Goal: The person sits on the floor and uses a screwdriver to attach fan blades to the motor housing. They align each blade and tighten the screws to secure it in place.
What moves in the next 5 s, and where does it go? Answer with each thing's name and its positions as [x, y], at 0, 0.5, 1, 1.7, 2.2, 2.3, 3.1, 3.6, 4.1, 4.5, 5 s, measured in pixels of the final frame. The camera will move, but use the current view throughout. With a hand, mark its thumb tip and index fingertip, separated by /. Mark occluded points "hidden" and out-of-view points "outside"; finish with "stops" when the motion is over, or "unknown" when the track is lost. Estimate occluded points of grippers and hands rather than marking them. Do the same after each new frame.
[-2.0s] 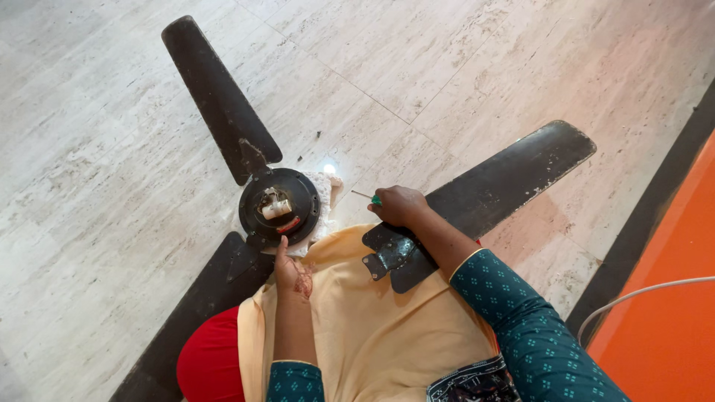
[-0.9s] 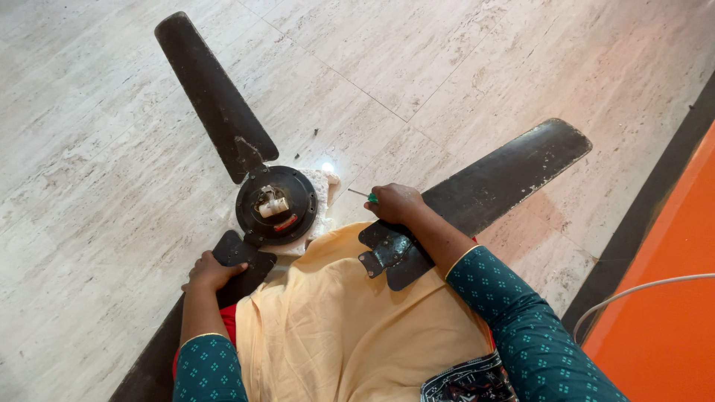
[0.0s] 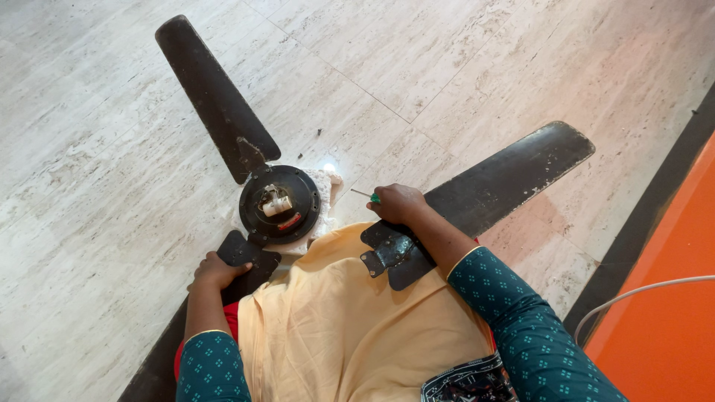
green-handled screwdriver: [372, 198] [371, 198] [369, 200] [370, 211] [377, 207] [377, 206] [375, 209] [374, 194] [327, 148] [335, 161] [342, 174]
single dark fan blade: [485, 197] [484, 197] [480, 199] [485, 207] [483, 196] [479, 194] [475, 190] [469, 182] [419, 144] [413, 179] [421, 196]
black fan motor with two blades: [279, 204] [279, 206] [277, 211] [279, 216] [285, 211] [285, 211] [283, 214] [267, 215] stops
left hand: [254, 266]/[214, 256] [255, 269]/[216, 260] [262, 261]/[206, 231] [284, 249]/[288, 214] [299, 224]/[277, 183] [304, 207]/[284, 178] [320, 238]/[319, 190] [337, 216]/[329, 208] [342, 235]/[356, 230] [335, 236]/[341, 240] [328, 241]/[338, 241]
right hand: [368, 205]/[379, 201] [368, 206]/[379, 203] [366, 209]/[378, 206] [367, 219]/[378, 216] [374, 213]/[386, 209] [373, 213]/[385, 210] [370, 214]/[380, 210] [370, 201]/[381, 194] [325, 153]/[337, 150] [334, 166]/[345, 165] [338, 179]/[350, 178]

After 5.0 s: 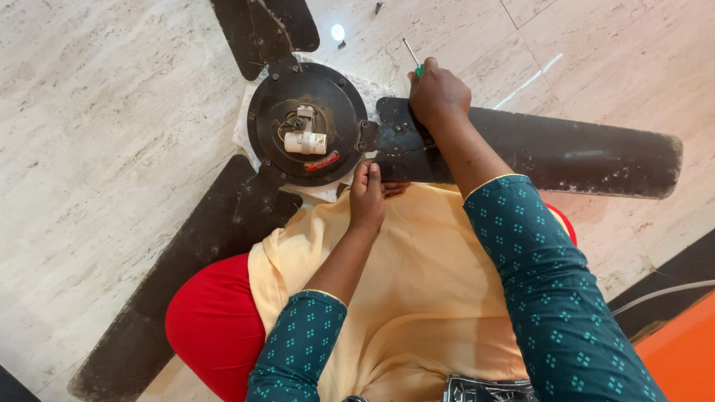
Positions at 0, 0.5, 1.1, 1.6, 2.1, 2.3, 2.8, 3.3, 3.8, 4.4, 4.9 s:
green-handled screwdriver: [419, 67] [419, 74] [419, 75] [418, 77] [419, 76] [418, 77] [416, 78] [416, 77] [418, 74] [376, 40] [346, 35]
right hand: [413, 75]/[428, 77] [414, 81]/[429, 84] [414, 81]/[428, 86] [414, 83]/[429, 86] [414, 82]/[429, 86] [413, 82]/[428, 86] [412, 83]/[427, 87] [412, 83]/[427, 85] [412, 80]/[428, 83] [367, 50]/[379, 48] [352, 44]/[349, 31]

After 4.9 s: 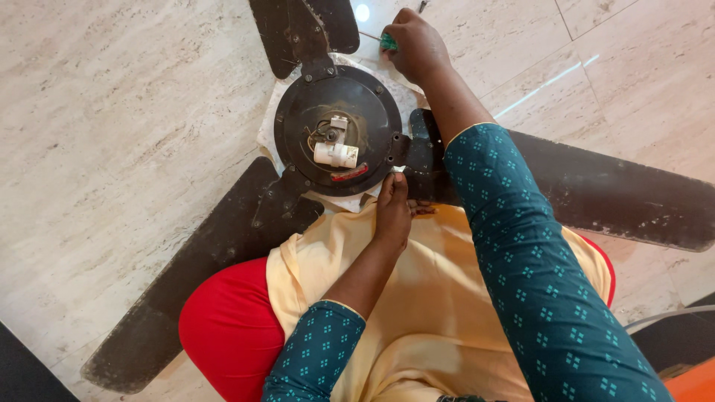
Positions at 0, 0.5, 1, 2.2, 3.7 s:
green-handled screwdriver: [383, 40] [430, 91] [404, 142] [406, 141] [419, 111]
single dark fan blade: [562, 184] [554, 189] [550, 193] [552, 200] [534, 190]
left hand: [400, 172]/[414, 177] [403, 167]/[418, 169] [405, 169]/[418, 166] [409, 167]/[420, 163] [414, 167]/[425, 166]
right hand: [388, 50]/[387, 36] [420, 125]/[426, 115] [417, 153]/[407, 138] [422, 152]/[411, 139] [409, 141]/[414, 130]

